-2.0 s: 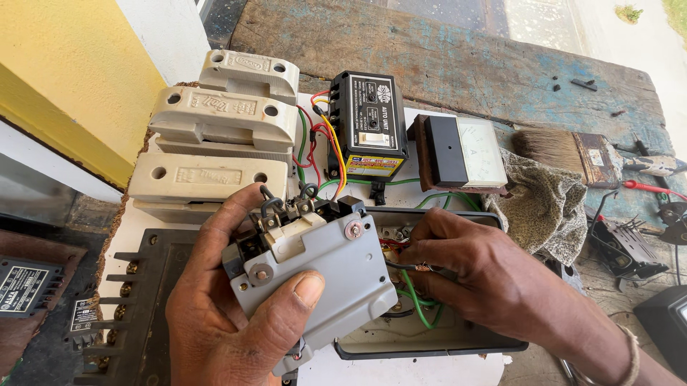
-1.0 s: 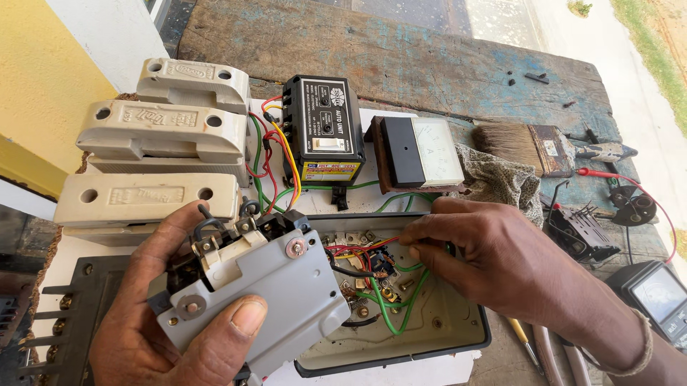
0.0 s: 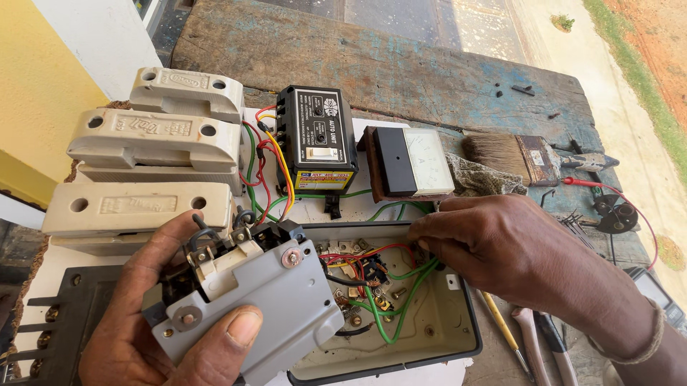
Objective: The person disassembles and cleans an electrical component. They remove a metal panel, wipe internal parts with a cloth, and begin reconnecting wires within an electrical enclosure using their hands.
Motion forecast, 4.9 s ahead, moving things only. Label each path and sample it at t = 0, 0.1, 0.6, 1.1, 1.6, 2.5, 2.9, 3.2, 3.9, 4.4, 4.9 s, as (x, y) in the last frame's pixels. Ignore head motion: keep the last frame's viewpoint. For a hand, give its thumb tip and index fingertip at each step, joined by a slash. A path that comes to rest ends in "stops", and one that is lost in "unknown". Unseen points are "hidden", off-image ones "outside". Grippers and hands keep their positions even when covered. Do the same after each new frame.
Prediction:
left hand: (240, 309)/(191, 227) (243, 309)/(191, 225) (242, 306)/(192, 224) (245, 309)/(194, 222) (248, 310)/(196, 223) (241, 316)/(198, 221) (235, 318)/(190, 223) stops
right hand: (429, 251)/(410, 237) (426, 255)/(413, 244) (419, 271)/(439, 278) (470, 340)/(436, 291) (435, 264)/(426, 255) (417, 260)/(428, 268) (418, 262)/(424, 265) (421, 260)/(427, 264) (418, 259)/(430, 270) (413, 259)/(433, 274) (388, 281)/(408, 295)

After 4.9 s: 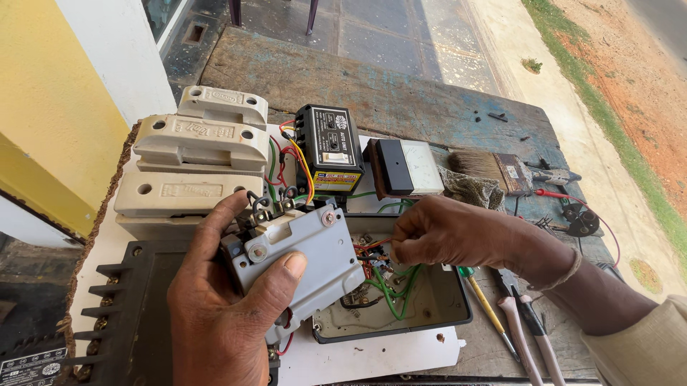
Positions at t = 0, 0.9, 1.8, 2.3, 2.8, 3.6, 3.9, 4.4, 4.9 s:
grey contactor with metal base plate: (295, 261) (302, 261) (400, 298) stops
small metal screw: hidden (407, 245) (451, 255) (458, 261) (455, 262) stops
left hand: (291, 263)/(249, 201) (296, 264)/(256, 206) (396, 297)/(357, 240) stops
right hand: (394, 257)/(411, 270) (410, 222)/(409, 234) (463, 259)/(460, 257) (454, 268)/(463, 257) (453, 271)/(462, 256) (453, 284)/(466, 256) (457, 276)/(469, 258) (456, 280)/(467, 257) (455, 282)/(470, 261)

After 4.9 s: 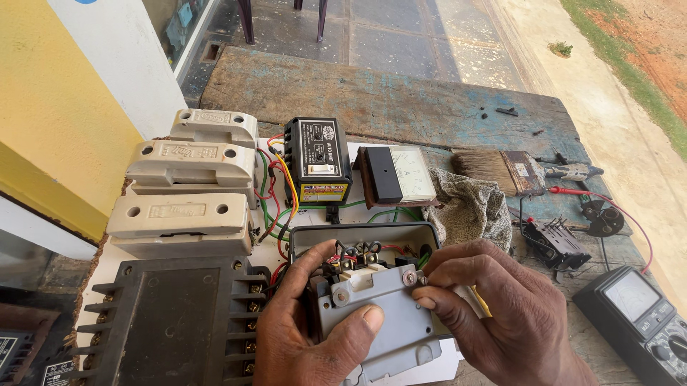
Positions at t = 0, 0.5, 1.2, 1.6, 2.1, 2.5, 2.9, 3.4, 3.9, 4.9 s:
grey contactor with metal base plate: (377, 314) (377, 313) (370, 310) (369, 308) (315, 272) (285, 261) stops
small metal screw: (422, 280) (421, 278) (412, 269) (409, 269) (357, 226) (322, 214) (322, 214) (325, 213) (323, 215) (321, 210)
left hand: (366, 313)/(337, 249) (365, 312)/(335, 249) (361, 307)/(332, 244) (358, 309)/(328, 246) (301, 271)/(279, 215) (270, 257)/(256, 207) stops
right hand: (420, 296)/(434, 274) (422, 288)/(436, 272) (417, 291)/(430, 261) (416, 287)/(425, 264) (453, 233)/(444, 219) (411, 272)/(399, 266) (414, 301)/(402, 296) (411, 256)/(403, 246) (404, 255)/(417, 265) (443, 216)/(424, 230)

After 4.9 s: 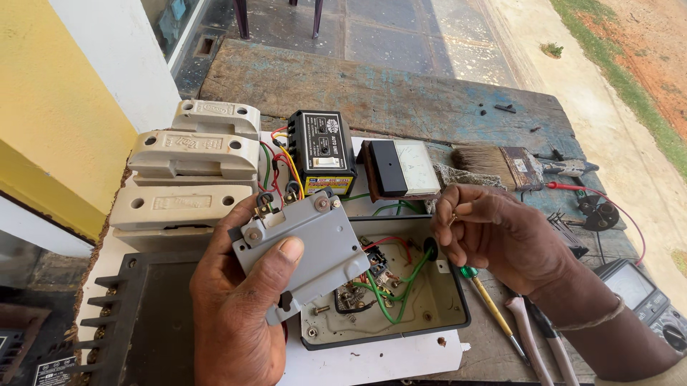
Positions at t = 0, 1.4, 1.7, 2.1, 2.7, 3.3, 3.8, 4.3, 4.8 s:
right hand: (456, 209)/(437, 223) (386, 263)/(368, 245) (398, 274)/(379, 263) (392, 266)/(375, 251) (404, 249)/(393, 247) (402, 250)/(390, 240) (398, 284)/(398, 270) (383, 274)/(386, 258) (384, 258)/(367, 246)

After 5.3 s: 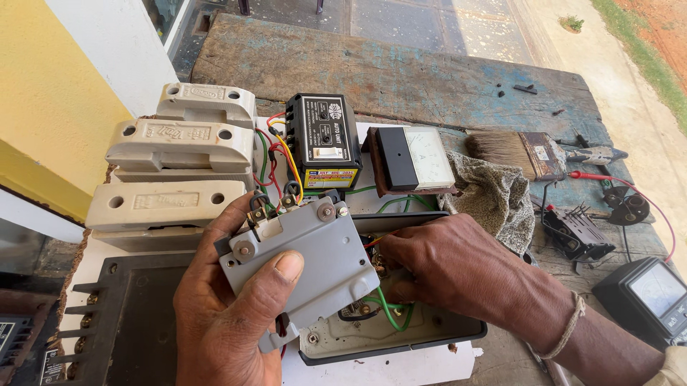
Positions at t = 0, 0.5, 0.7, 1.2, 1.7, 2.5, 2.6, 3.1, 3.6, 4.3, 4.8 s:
grey contactor with metal base plate: (299, 265) (301, 266) (300, 267) (296, 266) (311, 264) (319, 274) (319, 274) (343, 280) (407, 285) (524, 327) (528, 305)
small metal screw: (343, 211) (345, 212) (344, 212) (341, 212) (352, 212) (361, 223) (361, 223) (383, 231) (468, 231) (576, 286) (571, 262)
small metal washer: hidden hidden hidden hidden hidden hidden hidden (455, 278) (441, 306) (546, 330) (528, 305)
left hand: (285, 265)/(268, 199) (285, 266)/(268, 200) (284, 267)/(268, 200) (282, 268)/(264, 199) (297, 267)/(264, 200) (301, 274)/(274, 209) (300, 276)/(274, 212) (324, 280)/(296, 215) (399, 296)/(335, 206) (495, 308)/(467, 265) (496, 281)/(465, 238)
right hand: (393, 290)/(389, 264) (386, 286)/(390, 266) (388, 287)/(390, 274) (400, 301)/(376, 283) (401, 297)/(398, 285) (398, 291)/(393, 276) (399, 287)/(394, 278) (452, 268)/(458, 257) (457, 306)/(453, 287) (565, 351)/(564, 326) outside

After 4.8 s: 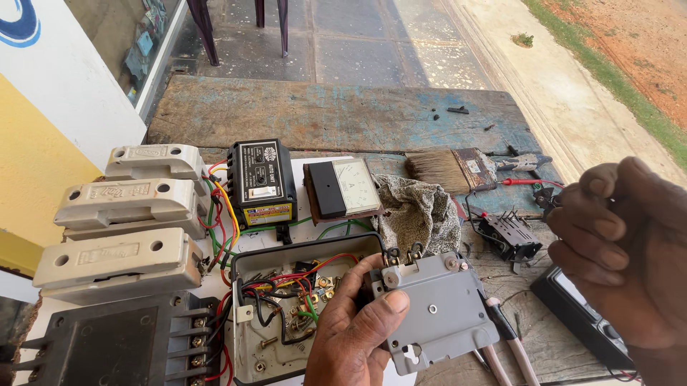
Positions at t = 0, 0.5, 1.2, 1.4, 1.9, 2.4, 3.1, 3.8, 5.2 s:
grey contactor with metal base plate: (433, 309) (393, 278) (393, 279) (394, 279) (394, 282) (393, 280) (394, 279) (393, 280) (383, 274)
small metal screw: (464, 265) (421, 239) (422, 241) (422, 242) (423, 243) (421, 241) (423, 242) (422, 242) (416, 242)
small metal washer: (433, 309) (394, 277) (394, 279) (395, 279) (395, 282) (394, 280) (395, 279) (396, 279) (366, 307)
left hand: (391, 290)/(386, 253) (358, 260)/(355, 242) (359, 260)/(355, 237) (359, 262)/(355, 238) (360, 266)/(355, 243) (358, 265)/(354, 241) (362, 263)/(357, 238) (362, 265)/(355, 238) (359, 269)/(356, 237)
right hand: (629, 166)/(601, 193) (482, 262)/(454, 254) (473, 263)/(450, 250) (472, 262)/(444, 252) (466, 277)/(437, 254) (455, 275)/(434, 271) (487, 258)/(469, 249) (425, 293)/(419, 276) (373, 320)/(372, 296)

